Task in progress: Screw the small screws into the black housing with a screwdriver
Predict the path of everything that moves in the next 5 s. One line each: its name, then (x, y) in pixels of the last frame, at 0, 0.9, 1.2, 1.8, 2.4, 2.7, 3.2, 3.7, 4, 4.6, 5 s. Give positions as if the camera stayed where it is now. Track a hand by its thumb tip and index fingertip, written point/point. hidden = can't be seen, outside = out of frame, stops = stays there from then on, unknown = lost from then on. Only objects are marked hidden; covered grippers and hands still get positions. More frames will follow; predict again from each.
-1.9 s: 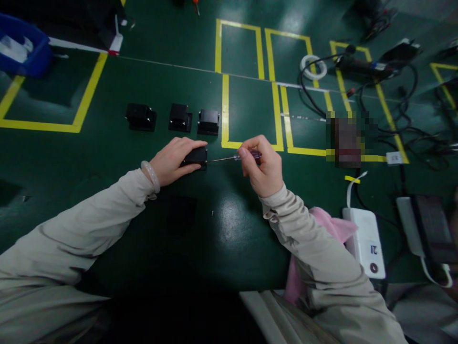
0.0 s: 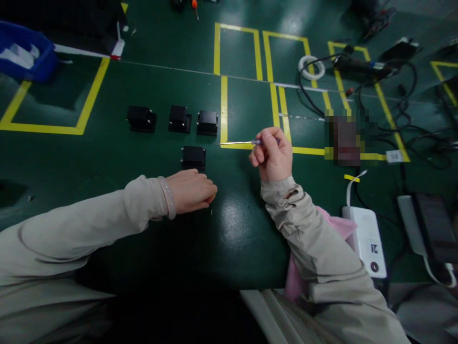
purple-handled screwdriver: (249, 142) (245, 139) (242, 148) (238, 151) (237, 152) (236, 153) stops
black housing: (193, 157) (193, 157) (198, 163) (199, 165) (199, 165) (200, 165) (196, 158) stops
left hand: (207, 203)/(205, 203) (197, 169)/(198, 147) (203, 170)/(208, 155) (204, 172)/(211, 156) (205, 173)/(212, 157) (205, 173)/(212, 157) (200, 169)/(200, 153) (199, 166)/(203, 147) (199, 166)/(206, 153) (202, 166)/(204, 156) (202, 167)/(204, 156)
right hand: (266, 124)/(261, 138) (251, 135)/(253, 135) (249, 141)/(247, 144) (242, 145)/(242, 147) (240, 146)/(240, 147) (236, 147)/(239, 153) (234, 150)/(236, 154) (234, 150)/(234, 149) (234, 149)/(236, 154) (237, 146)/(236, 152) (238, 145)/(235, 152)

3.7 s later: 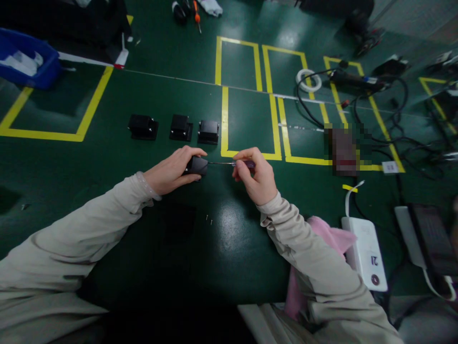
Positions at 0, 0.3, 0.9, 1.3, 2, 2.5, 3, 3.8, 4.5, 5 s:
left hand: (199, 175)/(204, 156) (200, 175)/(207, 162) (202, 175)/(204, 165) stops
right hand: (235, 161)/(235, 160) (235, 160)/(237, 165) (237, 157)/(237, 163) (239, 157)/(236, 162) (240, 156)/(236, 153) (239, 154)/(235, 161) (239, 156)/(235, 153) (239, 157)/(237, 148) (239, 156)/(234, 155) (239, 157)/(236, 150)

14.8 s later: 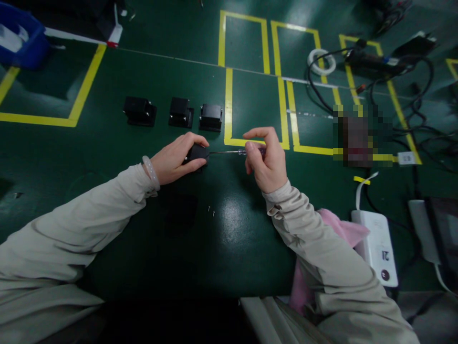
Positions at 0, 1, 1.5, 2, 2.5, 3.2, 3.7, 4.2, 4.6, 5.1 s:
right hand: (246, 141)/(245, 139) (241, 142)/(244, 149) (240, 145)/(244, 148) (239, 147)/(243, 144) stops

